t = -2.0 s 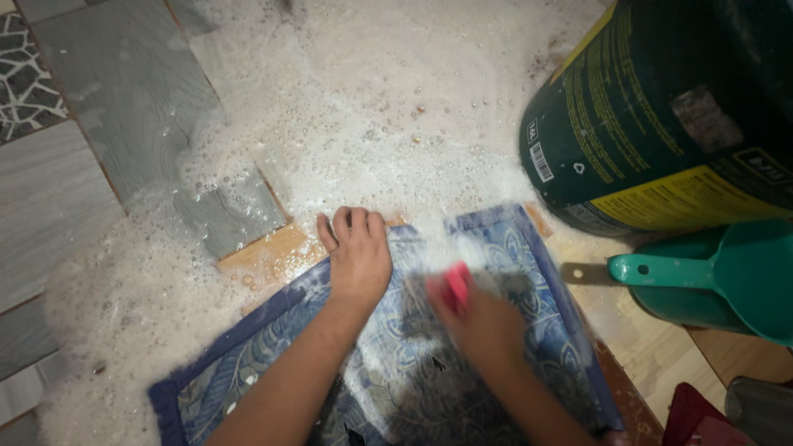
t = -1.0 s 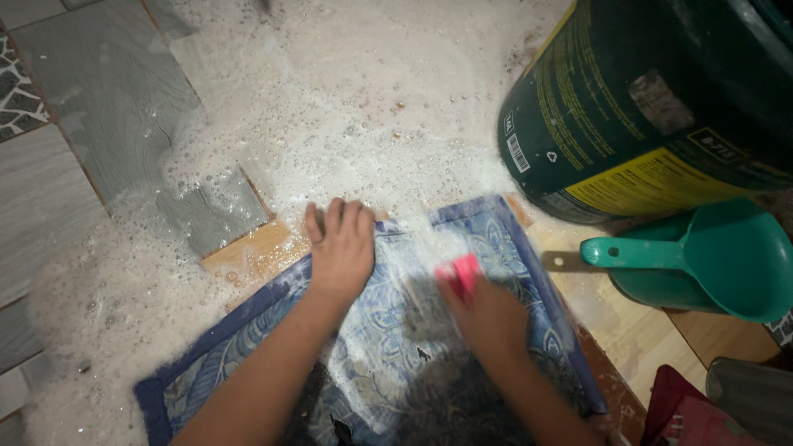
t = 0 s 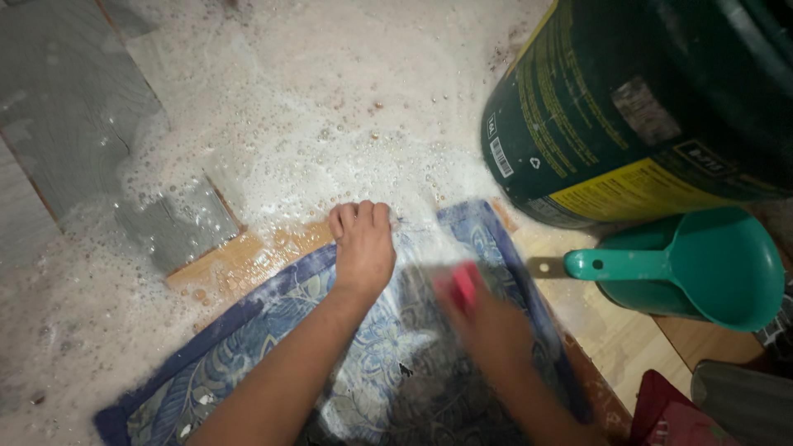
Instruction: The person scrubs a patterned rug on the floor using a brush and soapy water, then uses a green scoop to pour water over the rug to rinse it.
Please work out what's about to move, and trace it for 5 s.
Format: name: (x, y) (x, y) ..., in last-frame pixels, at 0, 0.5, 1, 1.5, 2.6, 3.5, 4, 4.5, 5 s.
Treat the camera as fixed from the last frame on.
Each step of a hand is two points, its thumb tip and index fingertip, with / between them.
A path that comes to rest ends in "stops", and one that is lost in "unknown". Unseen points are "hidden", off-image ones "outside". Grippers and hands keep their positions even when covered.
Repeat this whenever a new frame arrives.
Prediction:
pink scrub brush: (462, 287) (456, 276) (455, 262) (454, 263) (478, 274) (479, 244) (494, 257) (505, 255) (510, 247)
left hand: (383, 232)/(384, 216) (379, 230)/(382, 213) (378, 231)/(382, 212) (379, 230)/(381, 211) (380, 229)/(383, 210) (392, 221)/(386, 213) (391, 224)/(388, 214) (442, 227)/(430, 208) (439, 223)/(430, 207)
right hand: (431, 279)/(452, 275) (426, 267)/(452, 250) (428, 254)/(450, 238) (425, 258)/(449, 253) (444, 264)/(467, 273) (449, 240)/(474, 251) (465, 250)/(493, 257) (478, 250)/(502, 254) (482, 241)/(502, 233)

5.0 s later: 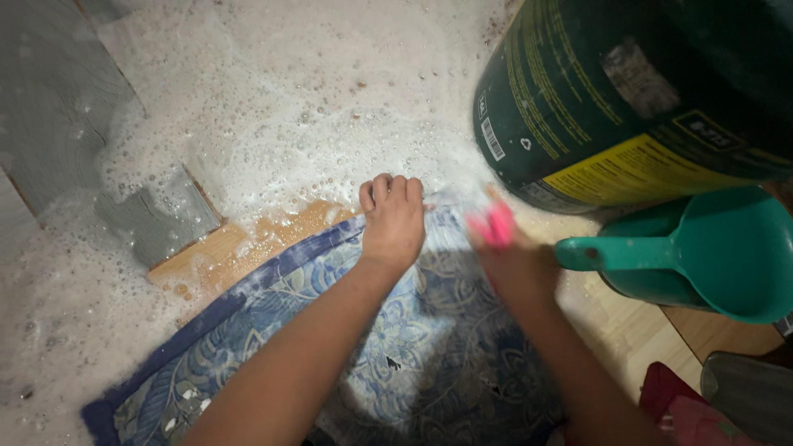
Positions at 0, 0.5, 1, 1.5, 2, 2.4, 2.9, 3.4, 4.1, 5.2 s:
pink scrub brush: (494, 230) (494, 228) (496, 233) (485, 223) (478, 224) (449, 176) (378, 181) (274, 221) (269, 293) (252, 339)
left hand: (422, 207)/(413, 192) (422, 206)/(411, 187) (421, 205)/(415, 188) (414, 204)/(410, 186) (414, 203)/(410, 185) (416, 210)/(402, 187) (249, 302)/(228, 271) (217, 327)/(185, 305) (195, 316)/(194, 307) (183, 315)/(180, 300)
right hand: (465, 225)/(487, 217) (468, 224)/(479, 213) (466, 227)/(494, 240) (458, 214)/(479, 217) (451, 212)/(475, 227) (423, 185)/(456, 199) (353, 194)/(394, 197) (249, 235)/(302, 229) (237, 306)/(283, 290) (229, 344)/(238, 324)

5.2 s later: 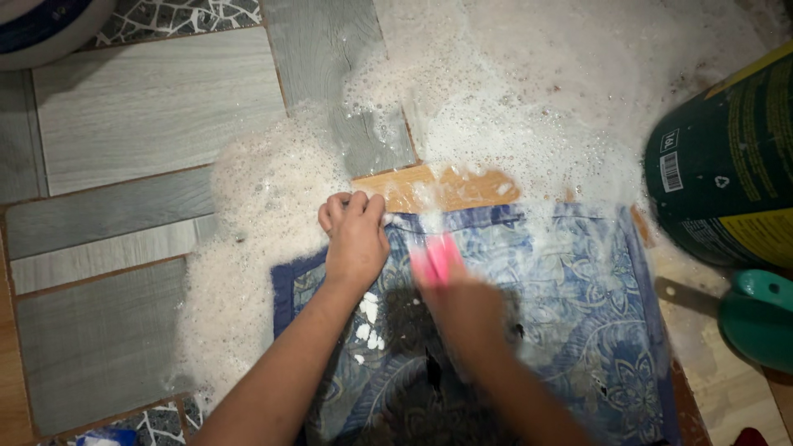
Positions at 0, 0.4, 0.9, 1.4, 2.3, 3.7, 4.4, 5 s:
pink scrub brush: (436, 263) (409, 192) (423, 183) (427, 184) (465, 276) (435, 208) (486, 287) (493, 285)
right hand: (421, 259)/(424, 248) (390, 203)/(421, 210) (405, 191)/(433, 200) (406, 193)/(437, 203) (438, 272)/(465, 280) (419, 213)/(440, 222) (456, 276)/(472, 281) (464, 272)/(484, 290)

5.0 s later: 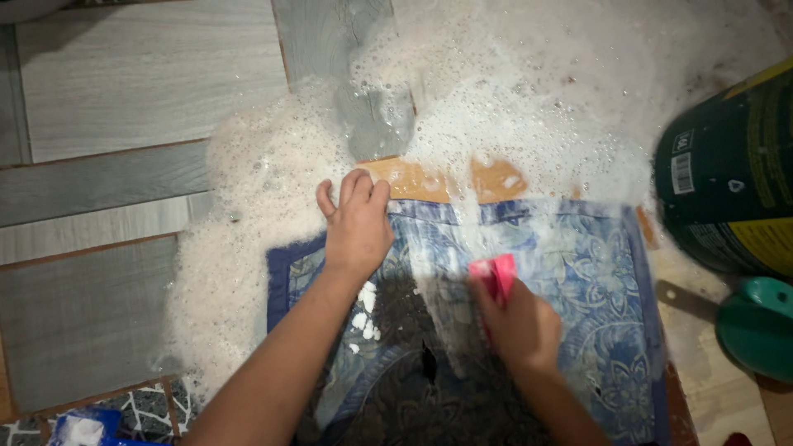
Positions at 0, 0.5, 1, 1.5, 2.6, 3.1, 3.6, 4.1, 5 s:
pink scrub brush: (497, 280) (506, 259) (517, 210) (521, 175) (425, 199) (415, 176) (412, 178) (414, 175) (445, 270)
right hand: (469, 266)/(488, 284) (483, 249)/(496, 268) (493, 205)/(514, 227) (500, 173)/(524, 207) (401, 205)/(430, 209) (394, 187)/(427, 201) (393, 190)/(425, 208) (393, 186)/(423, 197) (416, 265)/(441, 259)

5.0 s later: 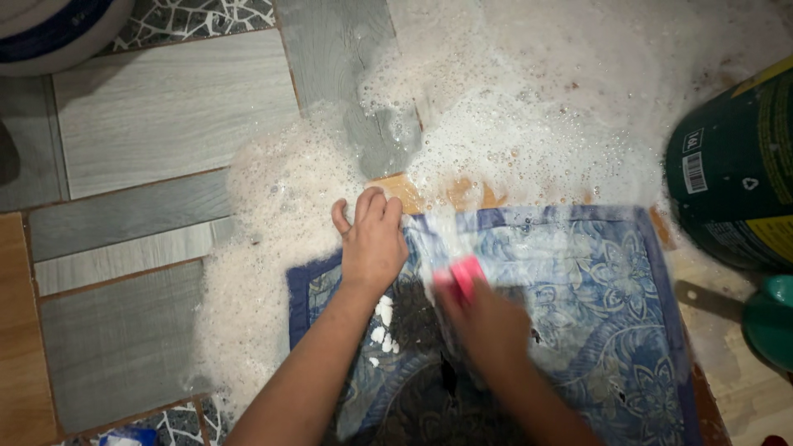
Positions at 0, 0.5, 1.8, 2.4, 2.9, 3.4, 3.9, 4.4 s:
pink scrub brush: (462, 280) (466, 293) (478, 212) (401, 245) (399, 291) (357, 317) (390, 306) (328, 263)
left hand: (391, 226)/(396, 214) (394, 222)/(398, 211) (392, 224)/(393, 214) (336, 258)/(325, 250) (323, 259)/(319, 252) (322, 259)/(316, 251) (293, 271)/(291, 257) (280, 278)/(277, 267)
right hand: (434, 276)/(457, 269) (437, 282)/(458, 287) (454, 217)/(486, 243) (380, 252)/(415, 255) (372, 292)/(397, 283) (335, 326)/(365, 319) (359, 314)/(393, 316) (306, 280)/(342, 274)

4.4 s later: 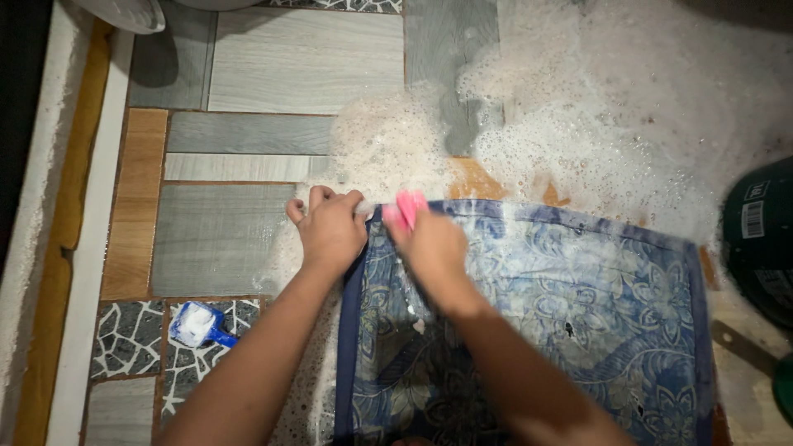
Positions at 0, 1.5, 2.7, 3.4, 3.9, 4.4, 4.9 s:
pink scrub brush: (406, 214) (455, 220) (457, 189) (456, 189) (454, 177) (457, 215) (476, 237)
left hand: (363, 217)/(362, 208) (425, 216)/(415, 200) (413, 203)/(417, 192) stops
right hand: (387, 221)/(413, 229) (434, 223)/(462, 244) (436, 195)/(462, 210) (438, 193)/(465, 201) (435, 180)/(461, 197) (437, 217)/(464, 225) (457, 236)/(480, 243)

